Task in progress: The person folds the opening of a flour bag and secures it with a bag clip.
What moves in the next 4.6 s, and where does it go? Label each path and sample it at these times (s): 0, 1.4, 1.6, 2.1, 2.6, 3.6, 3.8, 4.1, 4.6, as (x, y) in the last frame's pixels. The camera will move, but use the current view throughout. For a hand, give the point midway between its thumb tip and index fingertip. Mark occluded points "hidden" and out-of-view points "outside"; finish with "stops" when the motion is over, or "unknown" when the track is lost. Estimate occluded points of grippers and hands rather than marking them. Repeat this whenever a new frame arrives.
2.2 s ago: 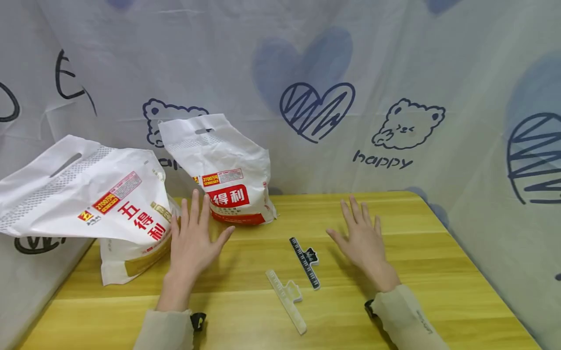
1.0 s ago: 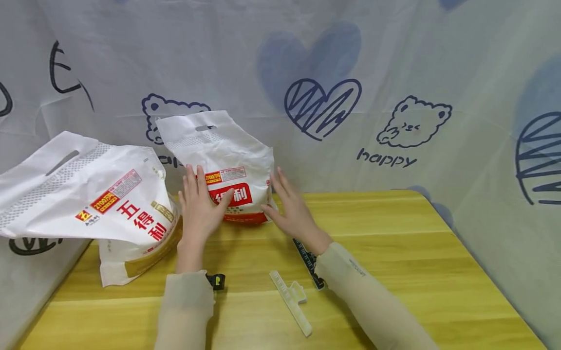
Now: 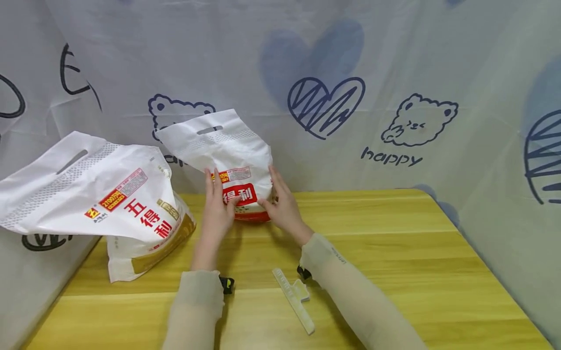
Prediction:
white flour bag with red label: (228, 167) (303, 165) (311, 166) (317, 167) stops
left hand: (229, 181) (300, 185) (307, 187) (312, 188) (307, 187) (309, 132) (313, 124) (317, 119) (319, 124)
right hand: (264, 181) (333, 183) (340, 184) (346, 186) (353, 180) (362, 150) (357, 149) (350, 150) (350, 151)

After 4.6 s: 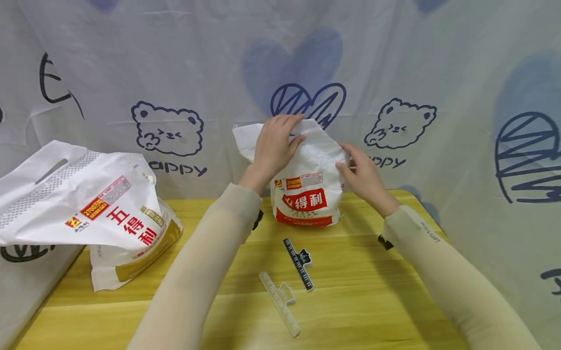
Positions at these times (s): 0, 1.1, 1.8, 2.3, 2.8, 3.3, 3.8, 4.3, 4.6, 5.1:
left hand: (302, 128) (291, 146) (297, 144) (297, 141) (295, 143) (294, 146) (293, 149) stops
right hand: (334, 155) (337, 170) (337, 167) (334, 166) (334, 167) (333, 168) (336, 168) (335, 182) (326, 199) (310, 224)

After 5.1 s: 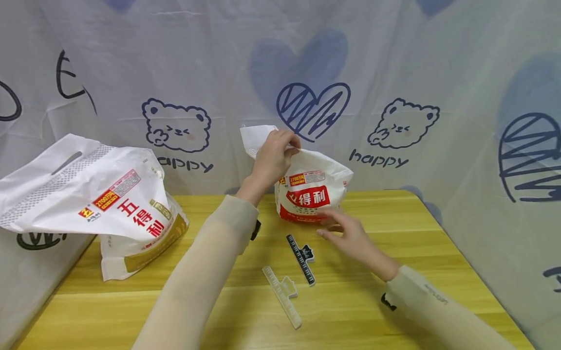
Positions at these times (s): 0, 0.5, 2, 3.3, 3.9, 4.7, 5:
black bag clip: (302, 259) (302, 259) (302, 258) (307, 247) (318, 233) (334, 203) (338, 193)
right hand: (313, 220) (304, 239) (303, 247) (308, 238) (320, 225) (338, 198) (343, 186)

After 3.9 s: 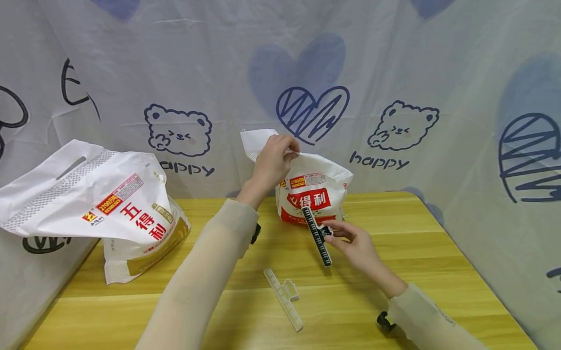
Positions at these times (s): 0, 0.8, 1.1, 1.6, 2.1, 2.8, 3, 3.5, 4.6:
black bag clip: (318, 235) (333, 205) (338, 194) (338, 175) (337, 156) (333, 152) (332, 156) (327, 159) (322, 167)
right hand: (321, 228) (338, 200) (343, 188) (343, 170) (343, 155) (338, 152) (337, 154) (331, 157) (324, 164)

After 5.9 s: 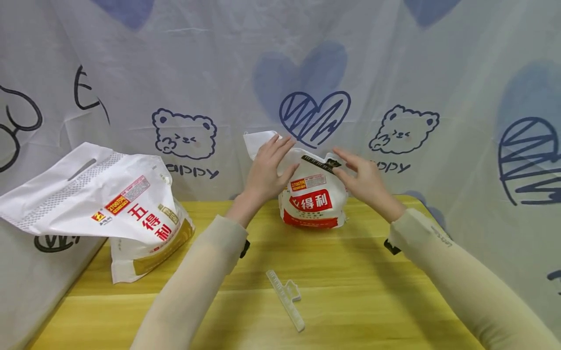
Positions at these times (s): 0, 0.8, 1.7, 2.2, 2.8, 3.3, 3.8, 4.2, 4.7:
white flour bag with gold band: (121, 207) (121, 207) (121, 207) (121, 207) (121, 206) (122, 207) (121, 207) (129, 201) (153, 191)
left hand: (293, 154) (257, 176) (178, 191) (136, 205) (132, 216) (136, 217) (136, 218) (142, 213) (158, 205)
right hand: (328, 160) (331, 181) (275, 196) (243, 187) (217, 192) (198, 197) (180, 202) (179, 204) (195, 202)

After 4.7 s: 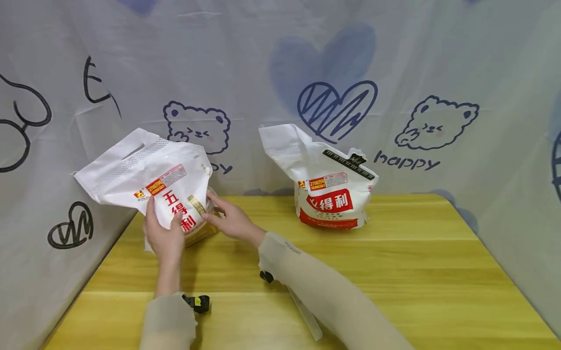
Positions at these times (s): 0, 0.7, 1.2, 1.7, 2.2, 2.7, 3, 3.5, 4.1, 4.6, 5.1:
white flour bag with gold band: (164, 190) (197, 180) (220, 179) (229, 180) stops
left hand: (169, 204) (197, 196) (216, 195) (223, 199) (223, 197) (220, 197) (209, 192) (211, 174) (222, 140) (234, 133) (236, 133)
right hand: (207, 201) (231, 203) (248, 205) (254, 210) (253, 211) (260, 206) (268, 198) (276, 180) (270, 156) (264, 150) (260, 152)

